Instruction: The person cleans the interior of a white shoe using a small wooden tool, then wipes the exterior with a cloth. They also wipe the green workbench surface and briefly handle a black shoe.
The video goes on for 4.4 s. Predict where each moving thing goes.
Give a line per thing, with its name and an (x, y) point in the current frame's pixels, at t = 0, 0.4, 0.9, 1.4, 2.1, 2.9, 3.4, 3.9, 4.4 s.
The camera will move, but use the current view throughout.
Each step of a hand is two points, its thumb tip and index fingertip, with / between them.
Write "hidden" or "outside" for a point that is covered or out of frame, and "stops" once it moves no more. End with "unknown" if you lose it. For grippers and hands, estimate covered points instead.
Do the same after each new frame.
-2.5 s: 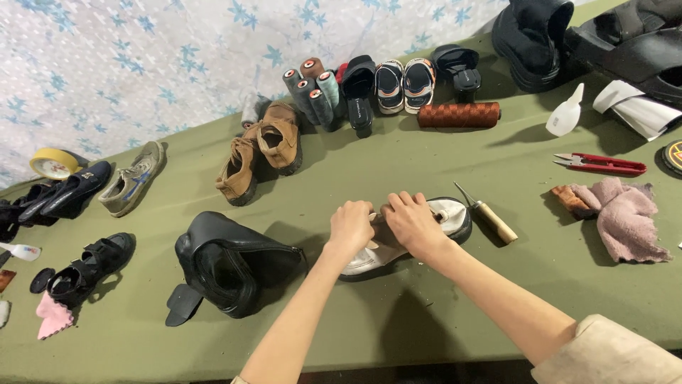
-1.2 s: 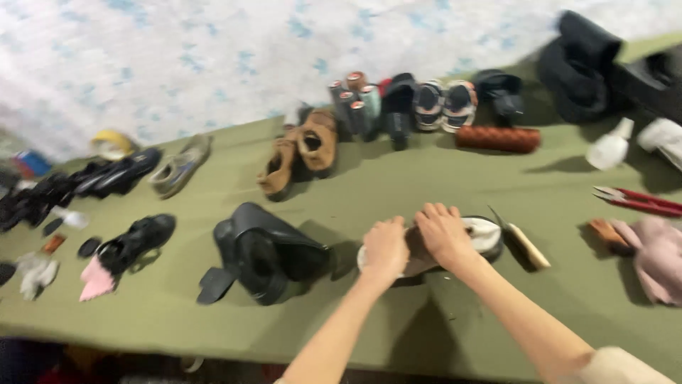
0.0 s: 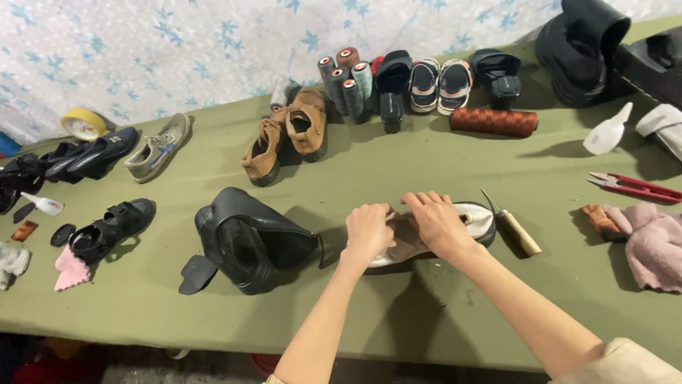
left hand: (381, 227)/(389, 221) (385, 220)/(393, 220) (387, 218)/(392, 218) (384, 218)/(391, 219) (390, 224)/(392, 215) (389, 240)/(389, 228) (388, 223)/(382, 229) (406, 216)/(402, 227) (395, 217)/(385, 224)

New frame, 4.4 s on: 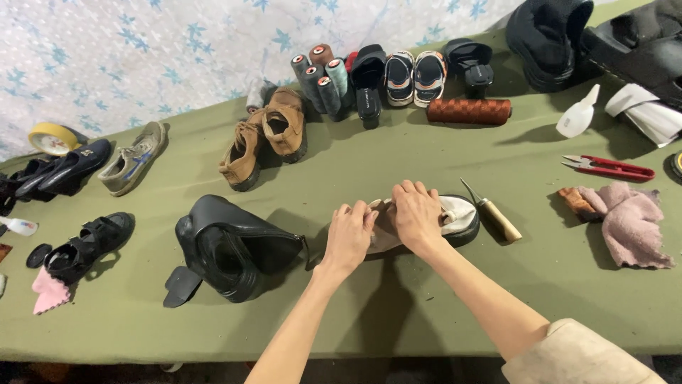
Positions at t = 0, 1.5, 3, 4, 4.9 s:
left hand: (377, 213)/(367, 220) (371, 222)/(381, 208) (381, 219)/(384, 212) (372, 226)/(381, 210) (378, 224)/(378, 210)
right hand: (394, 207)/(398, 207) (403, 216)/(396, 209) (404, 219)/(400, 213) (415, 202)/(404, 192) (411, 218)/(408, 222)

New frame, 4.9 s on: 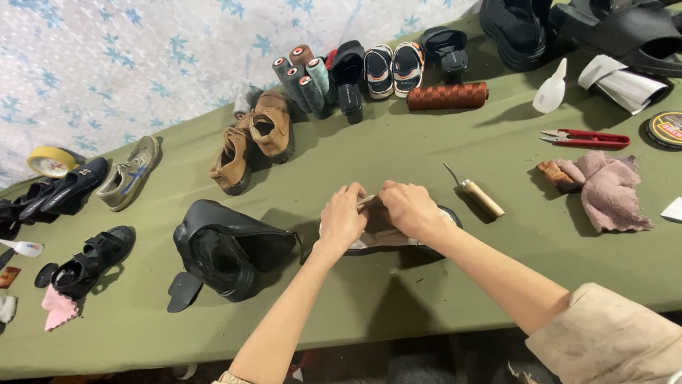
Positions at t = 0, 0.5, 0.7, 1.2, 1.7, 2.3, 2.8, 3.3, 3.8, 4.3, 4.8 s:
white loafer with black sole: (390, 226) (387, 226) (387, 225) (388, 223) (388, 223) (389, 221) (388, 223) (388, 222) (387, 222) (384, 225) (378, 203)
left hand: (363, 214)/(362, 200) (365, 205)/(358, 205) (364, 204)/(356, 207) (364, 222)/(369, 211) (360, 224)/(366, 213) (356, 219)/(365, 208) (361, 223)/(366, 218) (364, 231)/(364, 222) (363, 221)/(365, 212) (355, 224)/(352, 210) (349, 201)/(352, 181)
right hand: (395, 206)/(394, 210) (395, 207)/(393, 207) (388, 207)/(392, 209) (398, 207)/(395, 211) (395, 208)/(392, 211) (397, 207)/(391, 207) (390, 211)/(392, 208) (390, 208)/(390, 204) (392, 208)/(389, 210) (395, 201)/(392, 193) (403, 195)/(399, 182)

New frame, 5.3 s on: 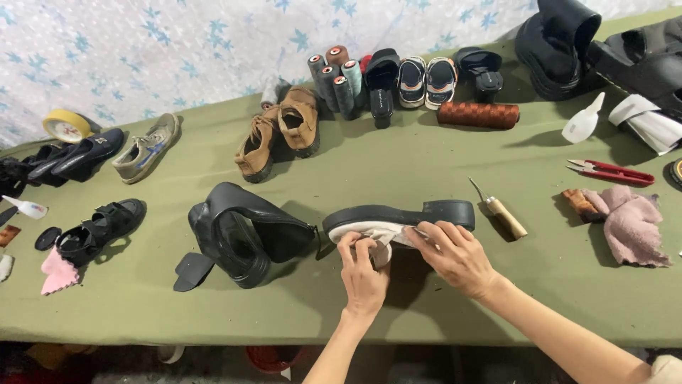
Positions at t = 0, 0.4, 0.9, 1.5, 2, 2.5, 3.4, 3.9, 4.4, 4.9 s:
white loafer with black sole: (401, 226) (399, 225) (399, 226) (400, 221) (402, 216) (388, 185) (341, 164) (343, 162) (396, 187) (395, 207)
left hand: (385, 251)/(373, 248) (384, 250)/(372, 256) (354, 246)/(351, 250) (343, 237)/(332, 233) (346, 238)/(337, 232) (340, 242)/(338, 243) (358, 209)/(356, 202) (343, 170)/(341, 166) (390, 163)/(376, 172) (384, 198)/(370, 200)
right hand: (422, 240)/(412, 233) (422, 253)/(416, 252) (407, 229)/(400, 235) (394, 228)/(384, 234) (405, 213)/(397, 221) (392, 162)/(385, 175) (425, 252)/(421, 241) (416, 261)/(419, 244) (421, 261)/(419, 247) (439, 258)/(438, 261)

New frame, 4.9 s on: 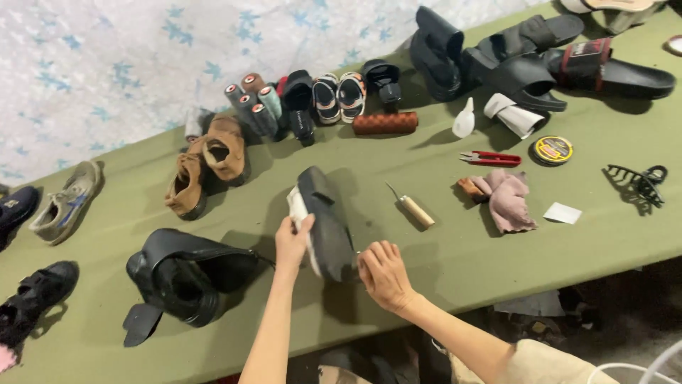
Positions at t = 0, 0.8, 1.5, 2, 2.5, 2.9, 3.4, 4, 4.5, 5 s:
dusty pink cloth: (507, 199) (507, 199) (507, 199) (501, 193) (490, 155) stops
wooden-handled awl: (413, 210) (413, 210) (413, 210) (413, 210) (413, 210) (413, 210) (409, 206) (413, 205) (445, 180) (460, 170)
small orange-brown scrap: (470, 188) (470, 188) (470, 188) (474, 184) (475, 156) (432, 174) (409, 201) (418, 206) (449, 182) (437, 172)
left hand: (311, 217)/(301, 220) (290, 232)/(299, 247) (290, 233)/(301, 243) (289, 236)/(299, 248) (289, 233)/(299, 245) (291, 233)/(303, 236) (292, 236)/(303, 241) (290, 234)/(302, 242) (289, 233)/(298, 243) (297, 223)/(299, 233)
right hand: (362, 263)/(363, 265) (541, 157)/(543, 148) (512, 184)/(508, 179) (471, 190)/(481, 187) (477, 159)/(478, 155) (437, 181)/(427, 175) (411, 208)/(410, 204) (409, 212)/(419, 209) (441, 188)/(454, 185) (440, 175)/(437, 173)

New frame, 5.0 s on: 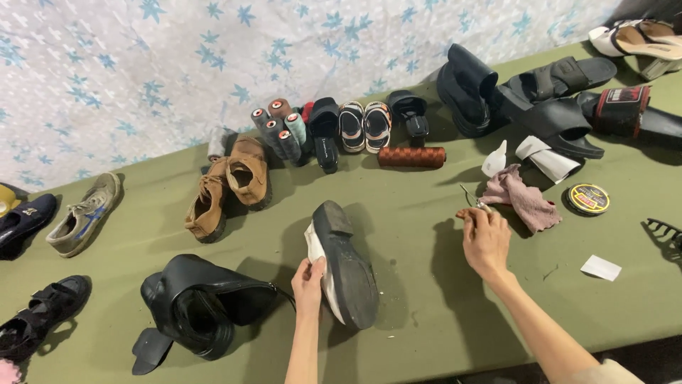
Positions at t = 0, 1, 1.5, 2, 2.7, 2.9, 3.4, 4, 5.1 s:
white loafer with black sole: (341, 265) (314, 220) (301, 209) (302, 215) (302, 215) (302, 215) (302, 215) (299, 207) (274, 196)
dusty pink cloth: (522, 198) (522, 198) (522, 198) (511, 193) (480, 187) (403, 223) (360, 264) (360, 187) (327, 224)
black leather platform sandal: (202, 304) (202, 304) (202, 304) (202, 304) (200, 302) (184, 300) stops
left hand: (321, 259)/(322, 269) (316, 209)/(311, 205) (305, 212)/(292, 195) (283, 289)/(273, 275) (251, 304)/(221, 305) (231, 303)/(203, 302) (260, 292)/(247, 283) (308, 240)/(270, 210) (273, 210)/(256, 206)
right hand: (470, 219)/(466, 215) (476, 232)/(480, 225) (475, 231)/(480, 225) (527, 205)/(529, 203) (491, 192)/(494, 183) (407, 227)/(404, 208) (353, 265)/(350, 260) (358, 198)/(358, 178) (334, 235)/(317, 218)

